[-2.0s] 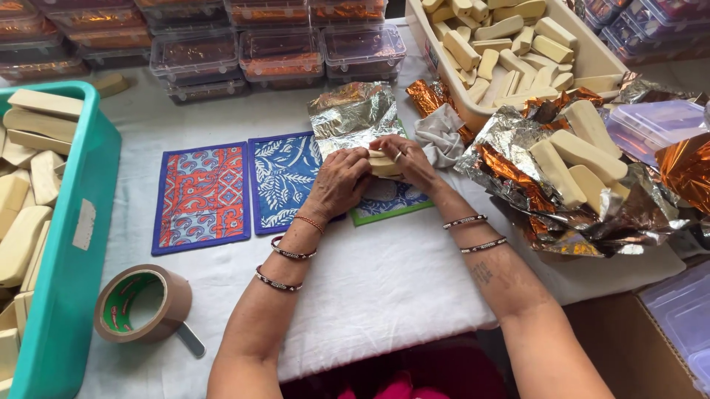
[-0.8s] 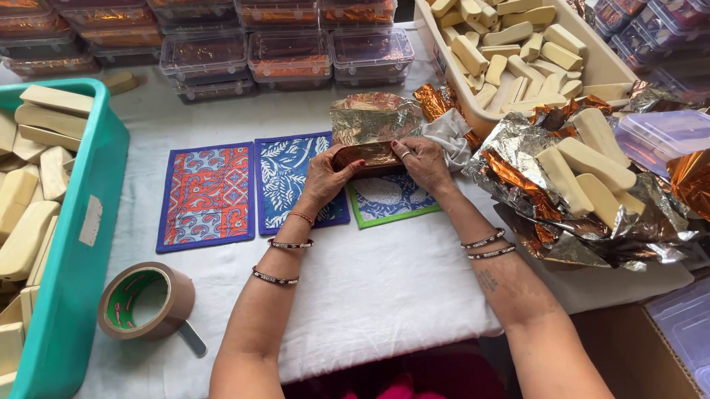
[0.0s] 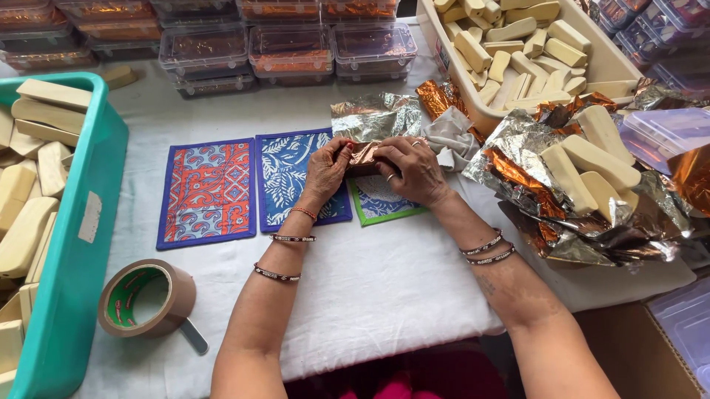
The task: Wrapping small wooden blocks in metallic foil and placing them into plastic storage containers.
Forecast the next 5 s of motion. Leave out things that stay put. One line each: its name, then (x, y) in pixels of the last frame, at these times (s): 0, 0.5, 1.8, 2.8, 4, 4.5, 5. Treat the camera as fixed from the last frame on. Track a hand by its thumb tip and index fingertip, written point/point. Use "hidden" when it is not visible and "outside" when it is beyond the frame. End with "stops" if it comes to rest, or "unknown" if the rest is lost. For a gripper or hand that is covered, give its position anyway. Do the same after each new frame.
copper-brown foil wrapper with blocks: (368, 146) (371, 145) (372, 152) (372, 157) stops
left hand: (352, 146)/(355, 144) (367, 165)/(362, 152) (369, 171)/(360, 150) (365, 167)/(364, 153) (365, 176)/(362, 156) (362, 161)/(355, 154) (362, 176)/(364, 154)
right hand: (381, 169)/(378, 153) (390, 160)/(376, 148) (383, 163)/(385, 149) (387, 158)/(389, 150) (383, 166)/(381, 155) (385, 152)/(387, 156) (386, 163)/(389, 149)

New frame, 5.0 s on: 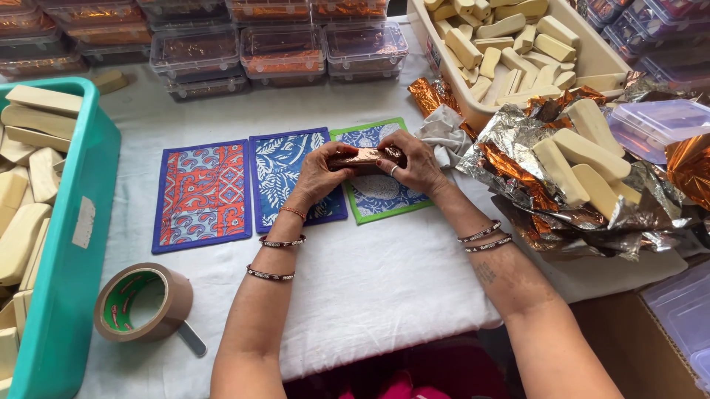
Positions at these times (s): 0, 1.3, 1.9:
left hand: (355, 173)/(356, 151) (352, 176)/(352, 157) (346, 162)/(346, 148)

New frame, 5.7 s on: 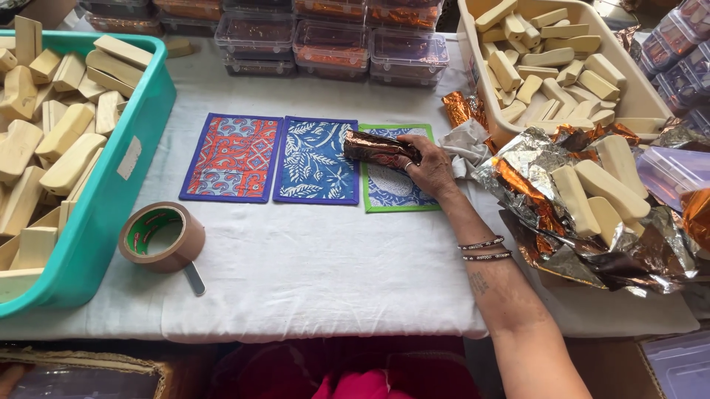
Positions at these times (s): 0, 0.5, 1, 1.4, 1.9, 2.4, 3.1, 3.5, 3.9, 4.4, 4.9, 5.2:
copper-brown foil wrapper with blocks: (377, 149) (379, 149) (384, 149) (418, 128) (421, 125) (420, 123) (420, 127) (424, 125) stops
clear lidded plastic container: hidden hidden (131, 283) (345, 112) (375, 141) (373, 136) (347, 114) (361, 116) (366, 126) (372, 133) (391, 147) (392, 163)
right hand: (397, 160)/(400, 138) (399, 161)/(402, 139) (403, 160)/(407, 137) (430, 145)/(443, 127) (432, 144)/(446, 126) stops

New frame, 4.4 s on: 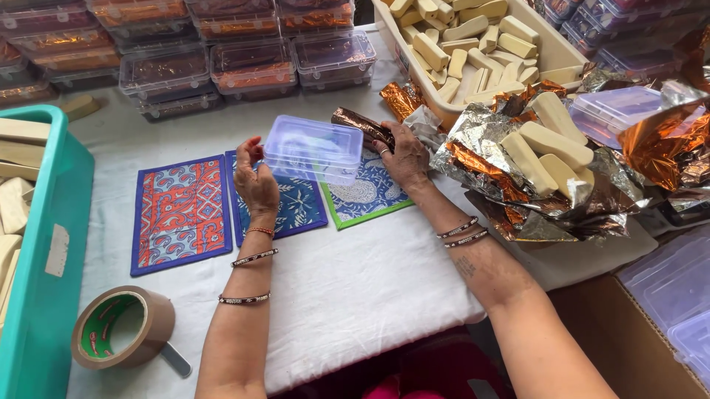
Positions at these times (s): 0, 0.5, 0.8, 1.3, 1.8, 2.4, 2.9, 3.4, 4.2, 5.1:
copper-brown foil wrapper with blocks: (362, 127) (360, 126) (360, 125) (363, 128) (345, 124) (323, 193) (318, 196) (316, 197) (327, 192) (332, 191)
clear lidded plastic container: (313, 151) (336, 161) (342, 176) (311, 156) (316, 159) (324, 165) (325, 165) (320, 165) (325, 168) (326, 167)
left hand: (263, 164)/(258, 139) (288, 167)/(288, 141) (302, 158)/(302, 152) (265, 148)/(273, 148) (269, 148)/(278, 142) (279, 149)/(290, 144) (281, 151)/(292, 146) (283, 152)/(286, 144) (313, 203)/(272, 136) (290, 160)/(283, 146)
right hand: (376, 144)/(384, 123) (379, 146)/(384, 123) (377, 145)/(386, 122) (379, 141)/(385, 122) (379, 131)/(375, 115) (350, 178)/(340, 171) (343, 181)/(339, 176) (344, 180)/(341, 177) (357, 161)/(361, 160) (423, 139)/(423, 140)

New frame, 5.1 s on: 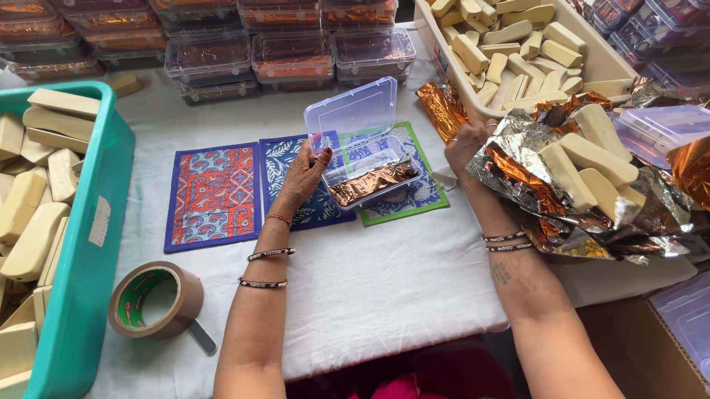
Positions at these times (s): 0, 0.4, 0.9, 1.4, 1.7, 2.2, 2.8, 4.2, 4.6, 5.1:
clear lidded plastic container: (364, 158) (365, 159) (371, 169) (371, 169) (382, 167) (376, 177) stops
orange foil wrapper: (443, 111) (438, 106) (442, 104) (441, 110) (425, 110) (374, 125) (369, 124) (354, 120) (358, 119) (346, 109)
left hand: (330, 148)/(321, 134) (318, 141)/(311, 130) (277, 136)/(324, 140) (313, 139)/(332, 141) (380, 180)/(380, 164) (369, 160)/(350, 112) (353, 142)/(351, 119) (350, 140)/(346, 125) (359, 141)/(349, 120) (336, 125)/(330, 106)
right hand: (461, 139)/(461, 140) (452, 128)/(457, 113) (439, 139)/(450, 110) (444, 133)/(451, 115) (453, 118)/(451, 113) (421, 123)/(399, 126) (411, 123)/(389, 128) (394, 148)/(387, 124) (399, 135)/(388, 123) (382, 139)/(377, 107)

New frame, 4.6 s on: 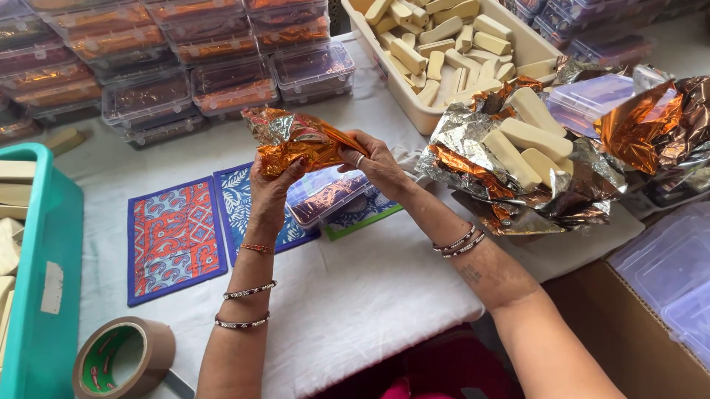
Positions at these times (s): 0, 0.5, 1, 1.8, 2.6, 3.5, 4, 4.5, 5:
orange foil wrapper: (300, 141) (282, 135) (266, 123) (273, 125) (302, 149) (322, 169) (315, 170) stops
left hand: (303, 163)/(290, 143) (274, 152)/(267, 134) (265, 164)/(249, 129) (273, 145)/(267, 120) (286, 154)/(282, 145) (314, 180)/(308, 169) (298, 171)/(287, 162) (280, 174)/(284, 164) (261, 160)/(243, 141)
right hand: (341, 150)/(331, 140) (322, 158)/(312, 128) (321, 147)/(312, 121) (316, 145)/(312, 118) (331, 143)/(327, 141) (349, 157)/(347, 155) (343, 170)/(342, 159) stops

